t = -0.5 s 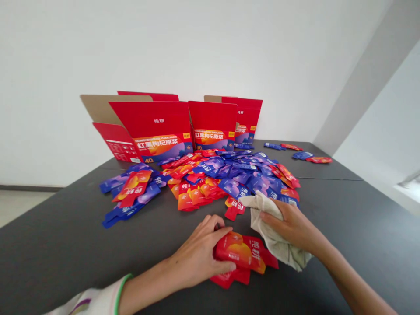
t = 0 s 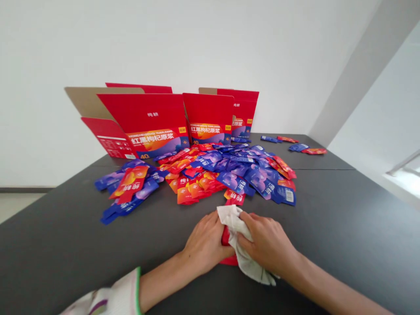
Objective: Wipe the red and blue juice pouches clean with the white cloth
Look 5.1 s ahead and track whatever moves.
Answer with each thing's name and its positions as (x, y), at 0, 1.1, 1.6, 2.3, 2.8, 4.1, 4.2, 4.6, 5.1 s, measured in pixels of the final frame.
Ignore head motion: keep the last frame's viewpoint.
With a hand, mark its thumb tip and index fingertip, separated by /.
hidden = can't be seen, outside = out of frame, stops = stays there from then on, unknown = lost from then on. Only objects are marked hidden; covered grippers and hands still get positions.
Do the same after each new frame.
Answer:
white cloth: (244, 247) (258, 232) (243, 250) (256, 230) (245, 246) (278, 214) (279, 211) (275, 216) (270, 221)
red juice pouch: (226, 236) (236, 229) (250, 218) (237, 227) (249, 216) (235, 217) (216, 204) (151, 177) (148, 177)
red juice pouch: (230, 259) (192, 269) (192, 269) (192, 269) (192, 269) (192, 269) (192, 269) (192, 269) (181, 238)
left hand: (236, 247)/(236, 218) (237, 248)/(239, 217) (238, 241)/(241, 229) (241, 243)/(241, 221) (239, 241)/(240, 224) (225, 236)/(225, 210) (205, 223)/(200, 196) (157, 207)/(151, 181) (166, 261)/(174, 246)
right hand: (245, 229)/(244, 222) (248, 217)/(249, 212) (243, 233)/(243, 222) (248, 223)/(249, 214) (243, 233)/(241, 219) (271, 197)/(273, 198) (272, 193)/(273, 195) (267, 199)/(268, 200) (259, 205)/(264, 209)

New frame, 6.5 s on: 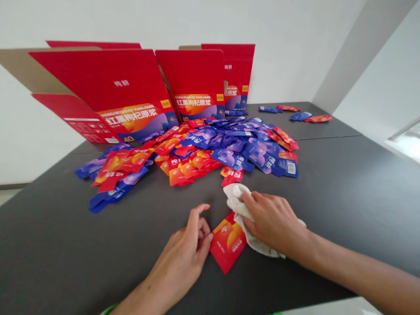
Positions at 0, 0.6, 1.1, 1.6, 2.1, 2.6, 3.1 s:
white cloth: (253, 224) (264, 200) (259, 194) (240, 211) (240, 213) (234, 223) (239, 224)
red juice pouch: (231, 239) (237, 231) (219, 206) (222, 217) (224, 216) (221, 224) (223, 221)
left hand: (208, 234)/(210, 210) (227, 304)/(240, 240) (208, 205)/(209, 210) (214, 206)/(211, 219) stops
right hand: (244, 225)/(241, 210) (255, 184)/(258, 183) (251, 182)/(250, 181) (237, 207)/(235, 193) (235, 214)/(233, 199) (235, 219)/(231, 203) (238, 221)/(234, 208)

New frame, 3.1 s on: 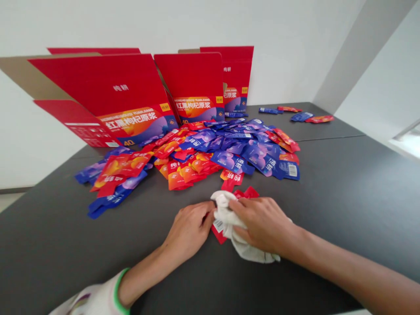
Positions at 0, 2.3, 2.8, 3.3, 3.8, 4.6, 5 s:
white cloth: (239, 229) hidden (297, 166) (319, 182) (231, 226) (227, 232) (239, 229)
blue juice pouch: (302, 116) (306, 111) (303, 105) (257, 192) (210, 231) (240, 210) (218, 222)
left hand: (214, 213)/(213, 224) (302, 121)/(301, 117) (301, 118)/(298, 114) (241, 174)/(231, 188) (218, 224)/(216, 233) (217, 225)/(218, 231) (217, 222)/(217, 229)

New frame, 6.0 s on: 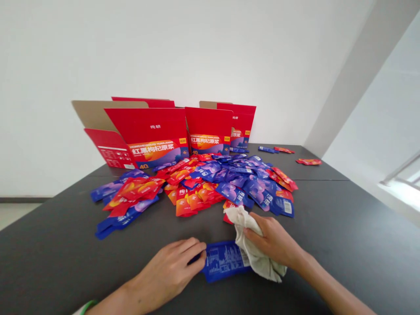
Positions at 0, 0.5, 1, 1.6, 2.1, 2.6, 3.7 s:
white cloth: (253, 247) (249, 260) (224, 280) (253, 266) (231, 279) (243, 270) (245, 242)
blue juice pouch: (224, 261) (226, 268) (241, 255) (223, 270) (215, 270) (224, 266) (227, 253)
left hand: (199, 263)/(206, 260) (208, 270)/(215, 269) (209, 270)/(213, 272) (215, 287)/(219, 268) (215, 284)/(220, 272) (217, 279)/(219, 270) (215, 258)/(214, 264)
right hand: (247, 231)/(248, 233) (243, 253)/(240, 239) (232, 280)/(229, 258) (248, 254)/(247, 238) (239, 269)/(235, 248) (243, 257)/(242, 246) (239, 242)/(238, 227)

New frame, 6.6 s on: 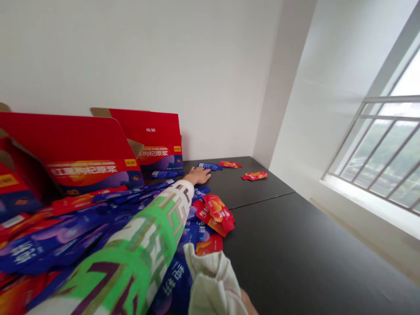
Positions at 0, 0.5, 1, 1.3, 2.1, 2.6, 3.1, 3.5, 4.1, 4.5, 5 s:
blue juice pouch: (209, 166) (209, 166) (163, 226) hidden hidden hidden hidden hidden hidden hidden hidden
left hand: (209, 178)/(208, 173) (211, 174)/(210, 169) (173, 232)/(180, 204) outside unknown

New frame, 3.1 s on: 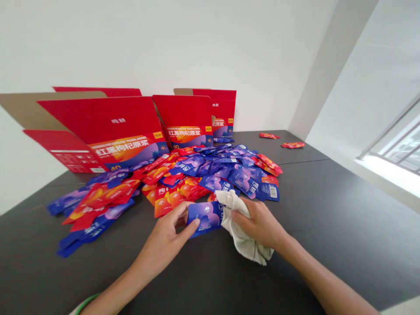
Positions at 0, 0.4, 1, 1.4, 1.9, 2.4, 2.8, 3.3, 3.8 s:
white cloth: (243, 229) (240, 243) (234, 240) (215, 253) (233, 227) (210, 255) (211, 252) (229, 241) (247, 224)
blue juice pouch: (205, 217) (199, 246) (201, 237) (197, 242) (207, 237) (222, 221) (223, 220) (203, 237) (207, 226)
left hand: (201, 221)/(201, 213) (206, 217)/(206, 213) (200, 253)/(199, 225) (204, 252)/(208, 233) (205, 252)/(209, 233) (203, 251)/(208, 238) (203, 252)/(208, 240) (202, 247)/(207, 227) (183, 250)/(190, 250)
right hand: (236, 213)/(237, 215) (227, 226)/(223, 229) (230, 220)/(226, 220) (212, 244)/(212, 227) (222, 228)/(222, 216) (216, 245)/(215, 230) (214, 248)/(213, 234) (224, 232)/(223, 220) (241, 206)/(243, 208)

